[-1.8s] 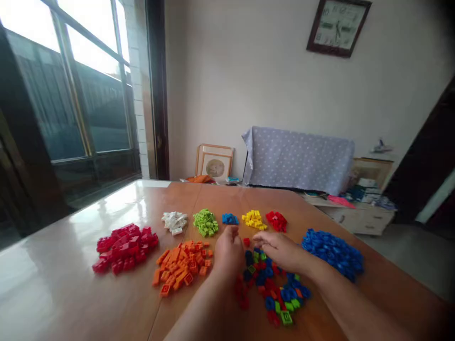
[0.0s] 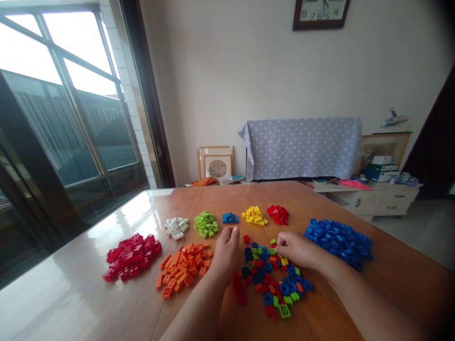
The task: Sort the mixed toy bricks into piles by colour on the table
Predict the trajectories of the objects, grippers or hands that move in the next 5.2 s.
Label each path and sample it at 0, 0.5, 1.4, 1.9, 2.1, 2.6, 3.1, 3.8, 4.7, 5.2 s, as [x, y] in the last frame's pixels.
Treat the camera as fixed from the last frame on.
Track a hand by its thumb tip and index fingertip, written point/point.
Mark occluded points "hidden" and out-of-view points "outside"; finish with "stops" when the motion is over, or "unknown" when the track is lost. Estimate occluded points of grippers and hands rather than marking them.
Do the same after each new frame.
small blue brick: [234, 247] [234, 247] [234, 247] [234, 247] [234, 247] hidden hidden [254, 256] hidden hidden
left hand: [238, 228]/[240, 236] [264, 249]/[262, 238] [205, 248]/[209, 246] [217, 237]/[222, 237] [235, 245]/[242, 236] [246, 245]/[249, 237] [246, 244]/[250, 240] [266, 261]/[265, 253] [196, 243]/[200, 242] [225, 263]/[230, 260]
right hand: [277, 249]/[281, 251] [265, 245]/[267, 248] [272, 232]/[273, 240] [279, 225]/[279, 231] [278, 229]/[276, 232] [277, 241]/[269, 238] [279, 259]/[272, 258] [261, 252]/[261, 255] [270, 236]/[269, 242] [268, 245]/[268, 251]

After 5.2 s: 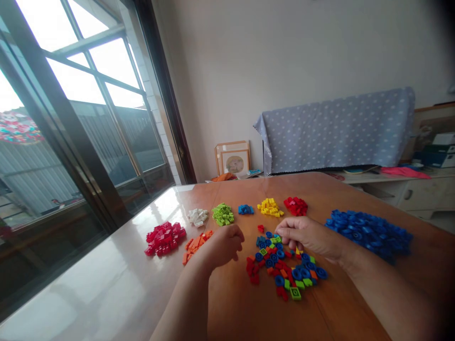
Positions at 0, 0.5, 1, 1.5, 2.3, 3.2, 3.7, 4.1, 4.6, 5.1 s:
left hand: [238, 246]/[243, 244] [229, 234]/[232, 237] [248, 248]/[254, 248] [256, 251]/[260, 252] [229, 234]/[231, 232] [240, 244]/[245, 238] [255, 263]/[261, 257] [257, 248]/[265, 247] [264, 247]/[269, 248] [265, 248]/[267, 246]
right hand: [279, 231]/[280, 238] [279, 230]/[279, 236] [279, 272]/[275, 270] [274, 259]/[276, 260] [270, 230]/[270, 237] [293, 216]/[294, 222] [289, 232]/[288, 231] [289, 233]/[287, 235] [283, 235]/[283, 238] [281, 235]/[282, 238]

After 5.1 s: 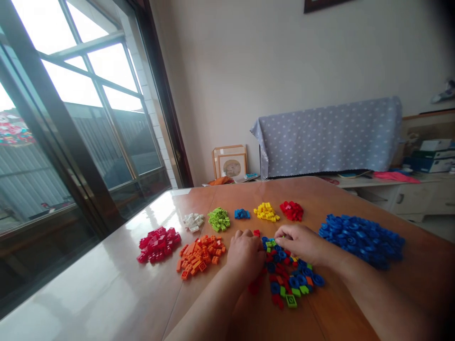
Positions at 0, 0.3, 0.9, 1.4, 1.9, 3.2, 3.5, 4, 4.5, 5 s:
left hand: [261, 254]/[263, 252] [262, 252]/[261, 250] [210, 242]/[212, 240] [242, 250]/[249, 249] [261, 268]/[256, 266] [267, 257]/[267, 256] [313, 298]/[318, 290] [318, 289]/[321, 283] [320, 290]/[327, 283] [318, 286]/[319, 285]
right hand: [277, 241]/[278, 244] [277, 242]/[277, 245] [278, 241]/[280, 245] [279, 244]/[279, 247] [278, 245]/[278, 247] [298, 246]/[302, 249] [297, 245]/[298, 247] [298, 239]/[298, 240] [298, 243]/[303, 244] [295, 243]/[296, 242]

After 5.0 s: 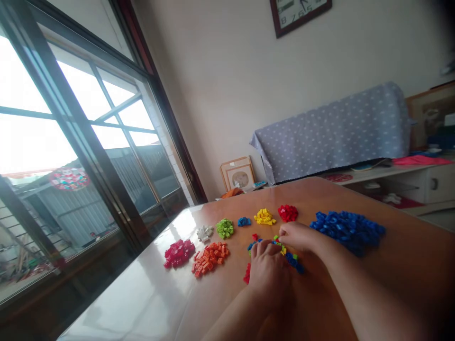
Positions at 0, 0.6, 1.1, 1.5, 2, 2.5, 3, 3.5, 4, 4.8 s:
left hand: [289, 270]/[291, 269] [193, 257]/[195, 257] [193, 259]/[195, 259] [224, 258]/[229, 257] [261, 267]/[265, 266] [263, 265]/[266, 266] [259, 260]/[262, 263] [229, 252]/[232, 255] [198, 257]/[199, 255] [232, 265]/[240, 264]

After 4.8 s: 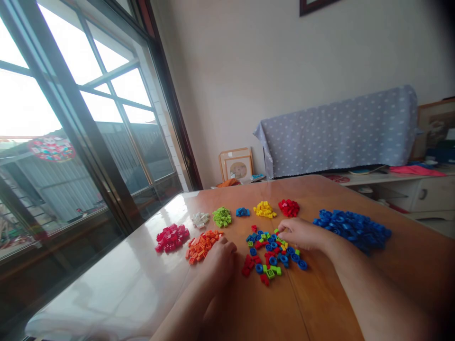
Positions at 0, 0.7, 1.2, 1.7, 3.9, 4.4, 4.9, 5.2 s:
small lime green brick: [276, 231] [276, 231] [276, 231] [276, 231] [276, 231] [276, 231] [266, 232] [263, 227]
left hand: [231, 255]/[238, 255] [249, 237]/[255, 233] [255, 239]/[261, 236] [255, 238]/[262, 237] [249, 224]/[250, 224] [249, 228]/[251, 227] [256, 229]/[258, 230] [246, 223]/[248, 225]
right hand: [281, 236]/[280, 235] [285, 243]/[284, 242] [272, 251]/[275, 249] [277, 241]/[278, 242] unknown

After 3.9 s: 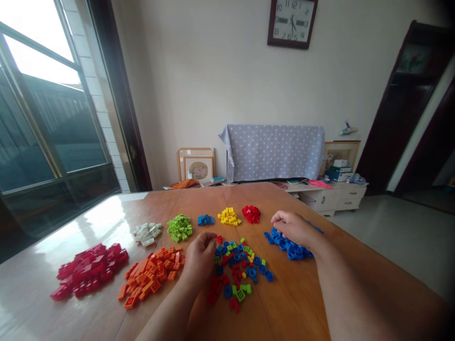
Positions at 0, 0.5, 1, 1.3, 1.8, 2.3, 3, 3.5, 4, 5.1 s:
small lime green brick: [242, 241] [242, 241] [234, 245] [230, 240] [205, 231] hidden hidden hidden hidden hidden
small lime green brick: [263, 261] [263, 261] [263, 261] [263, 261] [263, 261] [263, 261] [263, 261] [263, 261] [255, 251] hidden
left hand: [218, 239]/[218, 239] [217, 243]/[219, 242] [226, 245]/[228, 245] [215, 238]/[215, 240] [146, 232]/[155, 231] [141, 235]/[150, 233] [150, 230]/[153, 234] [155, 227]/[159, 232] [173, 224]/[178, 230] [222, 255]/[221, 250]

